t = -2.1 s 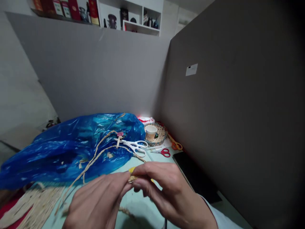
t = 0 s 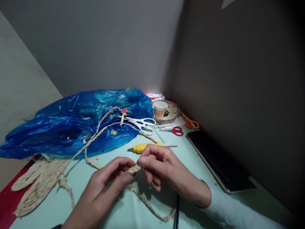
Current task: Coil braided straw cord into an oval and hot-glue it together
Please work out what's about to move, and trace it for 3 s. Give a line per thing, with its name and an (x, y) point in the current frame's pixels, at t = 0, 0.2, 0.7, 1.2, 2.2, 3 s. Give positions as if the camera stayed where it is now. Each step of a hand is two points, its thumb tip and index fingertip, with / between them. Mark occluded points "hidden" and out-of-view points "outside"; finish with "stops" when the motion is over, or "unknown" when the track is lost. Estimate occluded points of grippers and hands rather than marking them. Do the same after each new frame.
left hand: (133, 169)/(136, 174) (138, 175)/(137, 193) (136, 172)/(133, 191) (133, 167)/(135, 186) (136, 174)/(132, 189) (135, 175)/(129, 190)
right hand: (136, 159)/(143, 168) (136, 157)/(136, 170) (145, 145)/(151, 163) (146, 147)/(141, 151) (131, 169)/(138, 170) (132, 177)/(134, 179)

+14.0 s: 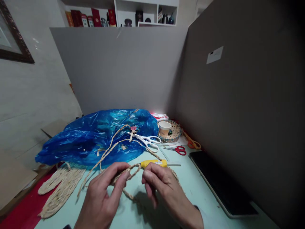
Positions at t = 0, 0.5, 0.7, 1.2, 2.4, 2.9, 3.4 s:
braided straw cord: (130, 172) (130, 156) (128, 151) (125, 181) (116, 168) (123, 170) (113, 146)
yellow hot glue gun: (156, 163) (156, 163) (156, 163) (156, 163) (161, 168) (163, 144) (150, 155)
left hand: (127, 173)/(131, 171) (123, 163)/(131, 157) (122, 161)/(127, 157) (127, 175)/(125, 186) (117, 164)/(117, 168) (120, 168)/(126, 168) (100, 147)/(116, 137)
right hand: (141, 170)/(144, 188) (120, 190)/(123, 174) (123, 186)/(130, 185) (144, 153)/(154, 164) (164, 173)/(163, 181) (151, 160)/(151, 158) (137, 191)/(139, 182)

